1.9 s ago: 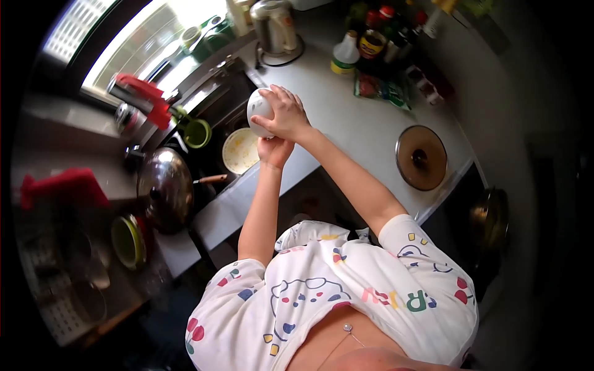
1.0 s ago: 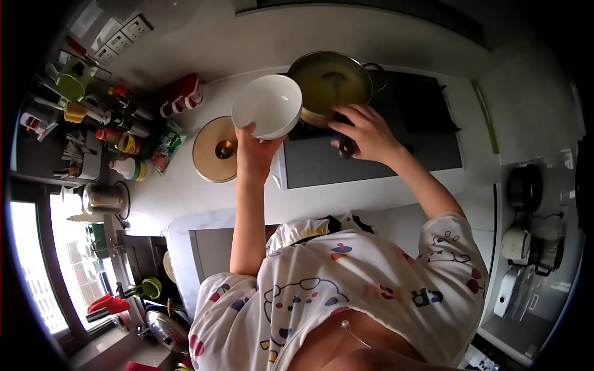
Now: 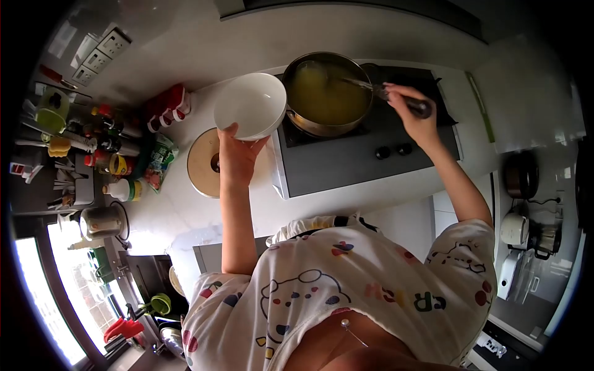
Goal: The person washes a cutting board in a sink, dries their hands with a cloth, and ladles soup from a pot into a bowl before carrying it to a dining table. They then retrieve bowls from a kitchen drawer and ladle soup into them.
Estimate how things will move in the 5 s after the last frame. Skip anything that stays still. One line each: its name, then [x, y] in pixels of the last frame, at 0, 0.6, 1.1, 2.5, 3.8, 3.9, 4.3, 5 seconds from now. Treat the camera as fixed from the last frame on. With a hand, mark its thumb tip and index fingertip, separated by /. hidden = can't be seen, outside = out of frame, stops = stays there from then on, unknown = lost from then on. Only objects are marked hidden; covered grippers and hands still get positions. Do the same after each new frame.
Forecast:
white ceramic bowl: [251, 107] [263, 119] [262, 126] [264, 130] [227, 135] [223, 138] [251, 124] [308, 111]
steel ladle with dark handle: [371, 88] [386, 93] [379, 92] [383, 100] [386, 101] [385, 100] [395, 98] [407, 92]
left hand: [235, 124]/[236, 109] [251, 137]/[245, 121] [251, 148]/[239, 131] [253, 150]/[243, 134] [234, 161]/[227, 122] [230, 163]/[231, 126] [242, 137]/[226, 119] [298, 118]/[288, 109]
right hand: [392, 96]/[389, 89] [397, 91]/[396, 90] [405, 80]/[402, 78] [407, 109]/[401, 100] [426, 100]/[418, 97] [428, 99]/[420, 97] [436, 96]/[427, 93] [474, 90]/[457, 84]

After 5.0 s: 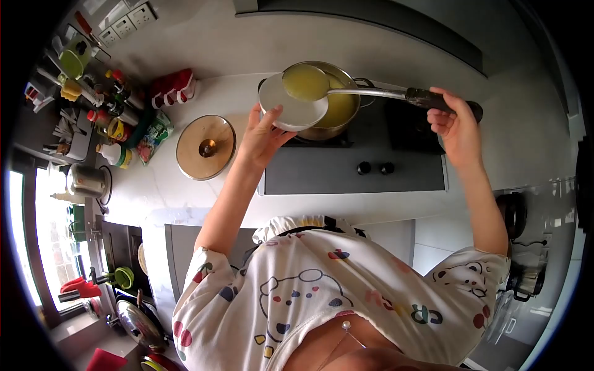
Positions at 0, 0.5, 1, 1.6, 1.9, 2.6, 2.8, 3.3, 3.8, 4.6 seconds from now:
white ceramic bowl: [291, 105] [289, 101] [272, 105] [278, 115] [280, 115] [281, 117] [281, 115] [275, 110] [273, 115] [280, 116]
steel ladle with dark handle: [382, 94] [367, 102] [374, 100] [367, 108] [381, 99] [362, 112] [364, 110] [378, 97] [354, 115] [386, 89]
left hand: [279, 107]/[275, 101] [276, 111]/[273, 100] [258, 116]/[256, 105] [262, 126]/[262, 115] [264, 125]/[264, 117] [265, 125]/[263, 113] [266, 125]/[264, 113] [260, 122]/[260, 110] [257, 128]/[257, 116] [264, 128]/[264, 117]
right hand: [449, 95]/[433, 91] [417, 175]/[416, 160] [401, 130]/[401, 116] [404, 110]/[397, 109] [424, 102]/[417, 100] [428, 124]/[415, 115] [420, 161]/[417, 140] [432, 134]/[427, 119] [383, 122]/[379, 117] [450, 90]/[436, 86]

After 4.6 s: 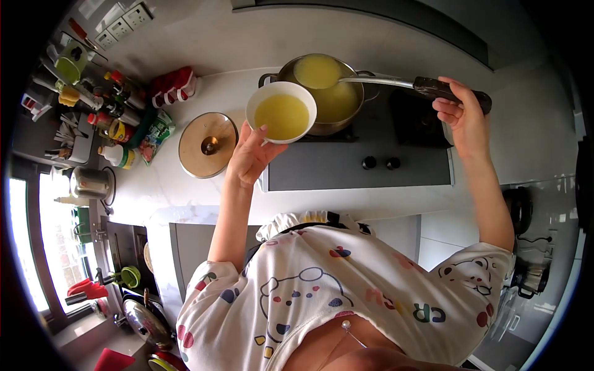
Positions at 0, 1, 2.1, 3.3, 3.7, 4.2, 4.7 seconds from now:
white ceramic bowl: [281, 112] hidden [273, 115] [277, 110] [274, 109] [269, 115] [274, 117]
steel ladle with dark handle: [390, 83] [362, 116] [367, 99] [355, 101] [379, 88] [351, 108] [371, 95]
right hand: [457, 84]/[442, 79] [425, 176]/[423, 154] [409, 103]/[402, 101] [415, 180]/[413, 161] [441, 122]/[430, 107] [375, 119]/[372, 112] [416, 98]/[408, 96]

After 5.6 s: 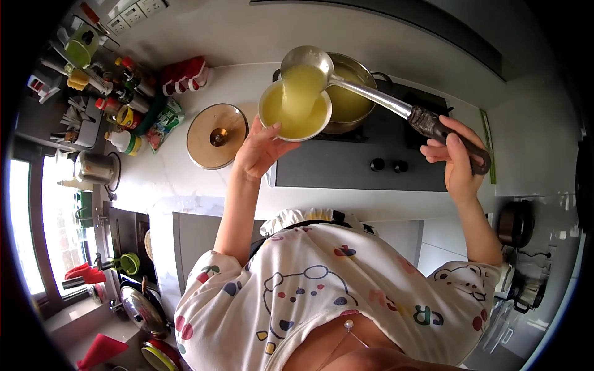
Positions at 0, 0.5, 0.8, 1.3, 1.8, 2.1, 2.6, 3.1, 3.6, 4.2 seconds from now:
white ceramic bowl: [295, 111] [296, 109] [298, 110] [313, 114] [350, 138] [393, 185] [451, 296] [456, 354] outside outside
steel ladle with dark handle: [382, 100] [391, 95] [380, 100] [367, 102] [381, 110] [381, 110] [381, 110] hidden hidden hidden
left hand: [279, 124]/[277, 104] [280, 124]/[280, 105] [281, 125]/[281, 106] [294, 127]/[297, 109] [327, 146]/[332, 124] [370, 183]/[376, 164] [448, 298]/[448, 278] [462, 351]/[460, 340] outside outside
right hand: [451, 136]/[441, 118] [465, 123]/[452, 113] [424, 113]/[416, 109] [396, 120]/[387, 124] [394, 152]/[374, 142] [427, 208]/[411, 193] [458, 314]/[455, 298] [450, 369]/[454, 358] outside outside

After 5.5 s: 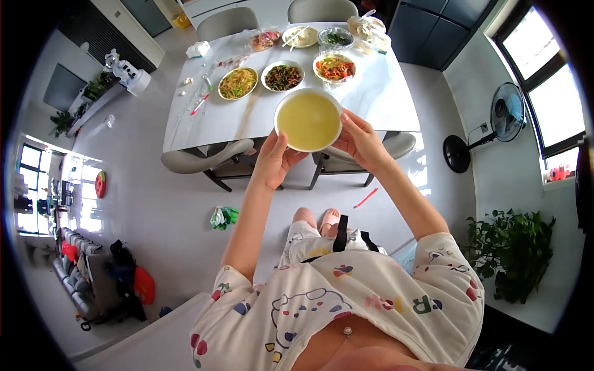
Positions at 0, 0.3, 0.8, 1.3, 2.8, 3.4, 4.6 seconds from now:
white ceramic bowl: [309, 120] [315, 91] [305, 91] [302, 96] hidden hidden hidden
left hand: [283, 130]/[292, 123] [297, 96]/[301, 93] [293, 93]/[295, 91] [293, 98]/[292, 98] outside outside outside
right hand: [344, 114]/[332, 109] [341, 86]/[334, 84] [324, 88]/[319, 87] [318, 92]/[313, 91] [256, 353]/[266, 352] outside outside

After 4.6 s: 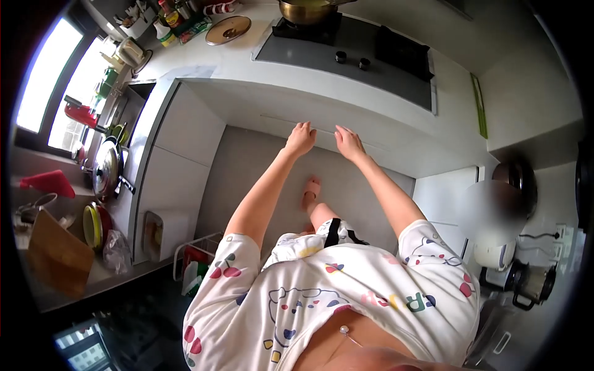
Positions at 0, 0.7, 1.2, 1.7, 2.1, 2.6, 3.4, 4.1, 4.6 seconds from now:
white dish rack drawer: [320, 119] [318, 122] [320, 140] [311, 178] [304, 188] stops
white ceramic bowl: hidden hidden hidden [282, 107] [280, 118] [276, 125] [241, 53] [232, 57] [232, 57]
stainless steel bowl: hidden hidden hidden [311, 119] [311, 119] [311, 119] [311, 119] [311, 119] [319, 135]
left hand: [314, 130]/[308, 122] [301, 106]/[296, 97] [289, 118]/[290, 114] [275, 158]/[279, 152] [272, 126]/[265, 116] [267, 110]/[263, 122] [222, 40]/[228, 52] [204, 55]/[209, 60] [307, 133]/[307, 126]
right hand: [337, 131]/[337, 126] [338, 109]/[340, 107] [330, 128]/[335, 123] [318, 169]/[324, 164] [292, 119]/[297, 116] [291, 126]/[291, 129] [256, 50]/[256, 55] [251, 49]/[254, 51] [333, 139]/[336, 136]

